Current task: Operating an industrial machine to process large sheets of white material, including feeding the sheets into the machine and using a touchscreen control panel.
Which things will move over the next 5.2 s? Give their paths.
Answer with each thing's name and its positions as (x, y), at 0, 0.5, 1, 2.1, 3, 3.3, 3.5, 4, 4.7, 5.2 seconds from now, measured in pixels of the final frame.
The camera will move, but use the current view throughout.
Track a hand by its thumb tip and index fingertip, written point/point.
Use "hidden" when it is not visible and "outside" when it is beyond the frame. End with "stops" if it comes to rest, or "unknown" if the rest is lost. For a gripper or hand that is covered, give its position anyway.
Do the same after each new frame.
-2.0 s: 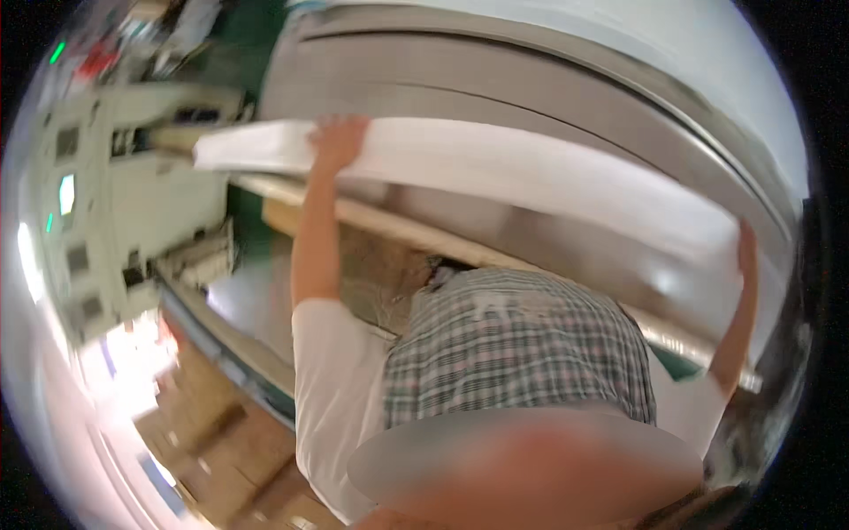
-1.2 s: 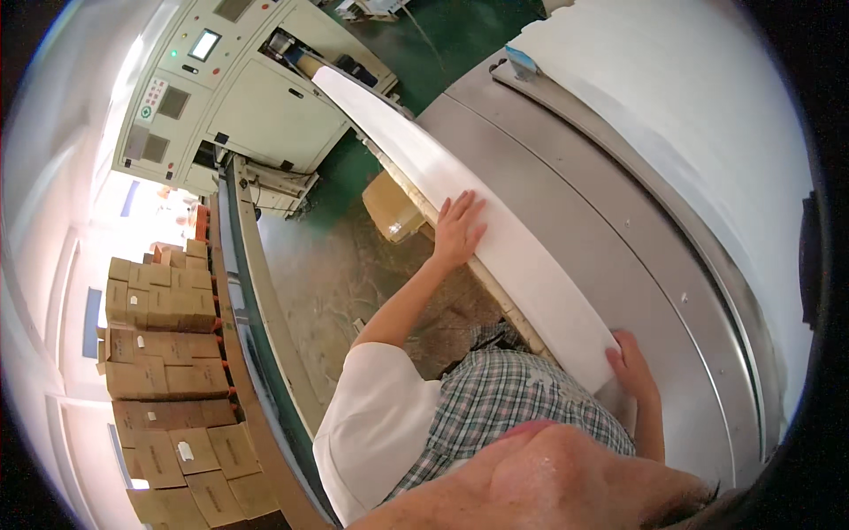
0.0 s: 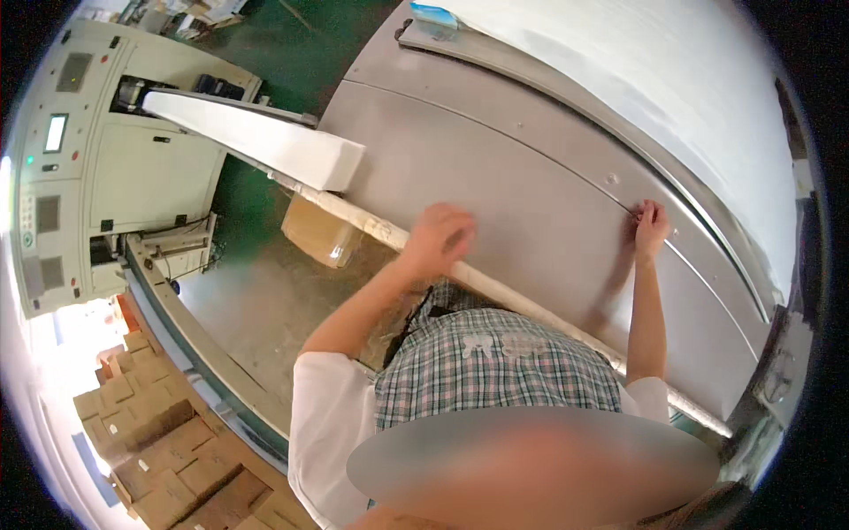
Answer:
left hand: (468, 235)/(470, 226) (438, 28)/(442, 36) (445, 17)/(446, 20) (449, 25)/(449, 27) (409, 20)/(424, 17) (412, 11)/(415, 11) (411, 11)/(415, 11) (429, 18)/(417, 13) outside outside

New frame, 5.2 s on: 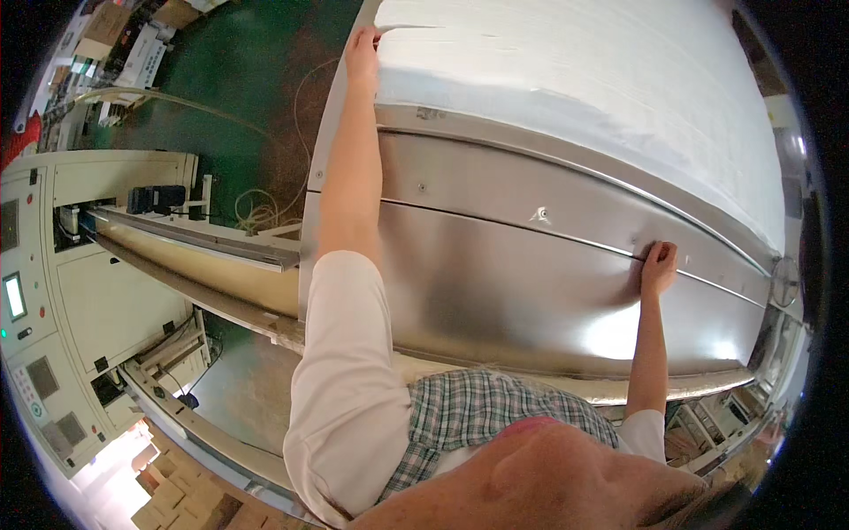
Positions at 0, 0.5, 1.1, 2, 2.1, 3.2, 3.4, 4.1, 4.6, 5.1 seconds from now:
long white tissue stack: (577, 82) (602, 104) (628, 139) (690, 177) (681, 173) (672, 339) (654, 348) (649, 305) (692, 315) (660, 308)
left hand: (368, 30)/(378, 34) (506, 55)/(474, 43) (528, 113)/(531, 59) (412, 95)/(421, 53) (404, 97)/(414, 53) (391, 285)/(386, 254) (389, 315)/(387, 287) (374, 246)/(382, 221) (651, 334)/(660, 317) (645, 346)/(651, 331)
right hand: (660, 242)/(663, 245) (656, 239)/(658, 243) (546, 69)/(549, 64) (766, 244)/(770, 220) (763, 241)/(766, 217) (749, 347)/(757, 334) (740, 356)/(747, 342) (749, 310)/(743, 302) (735, 316)/(741, 302) (713, 334)/(715, 331)

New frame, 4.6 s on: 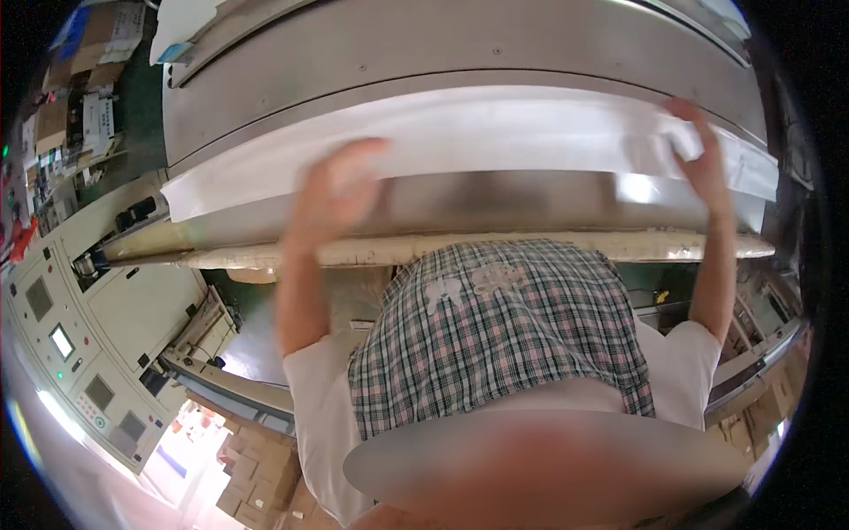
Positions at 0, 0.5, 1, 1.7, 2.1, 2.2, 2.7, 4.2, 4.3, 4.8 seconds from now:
long white tissue stack: (491, 130) (387, 142) (306, 158) (348, 163) (397, 144) (407, 143) (495, 139) (383, 222) (382, 221) (418, 219)
left hand: (363, 178)/(370, 151) (390, 196)/(385, 173) (209, 201)/(199, 189) (219, 164)/(223, 166) (186, 204)/(184, 202) (196, 199)/(193, 195) (238, 177)/(231, 173) (237, 221)/(221, 209) (238, 219)/(223, 207) (356, 183)/(347, 155)
right hand: (675, 135)/(668, 104) (577, 155)/(566, 145) (440, 158)/(421, 146) (450, 169)/(433, 149) (587, 144)/(581, 119) (636, 137)/(631, 115) (743, 138)/(740, 117) (622, 209)/(600, 165) (612, 210)/(584, 158) (535, 226)/(532, 184)

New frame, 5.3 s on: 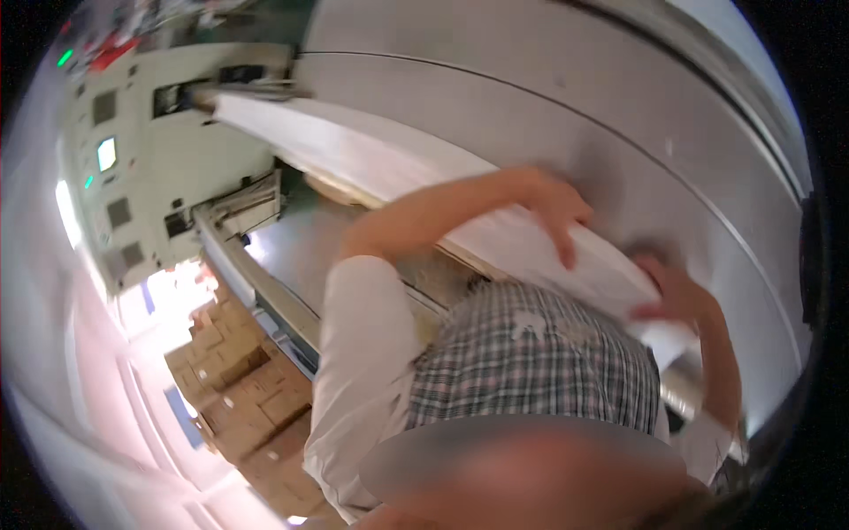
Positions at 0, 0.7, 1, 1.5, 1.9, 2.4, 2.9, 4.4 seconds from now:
long white tissue stack: (458, 192) (405, 166) (368, 169) (304, 146) (252, 125) (95, 188) stops
left hand: (564, 269)/(580, 230) (529, 211)/(520, 172) (553, 233)/(542, 186) (447, 159)/(432, 128) (361, 120)/(352, 105) outside unknown
right hand: (641, 325)/(641, 266) (628, 274)/(631, 251) (550, 217)/(554, 201) (667, 146)/(667, 144) (669, 156)/(674, 154) (678, 174)/(697, 170) (674, 177)/(694, 175) unknown

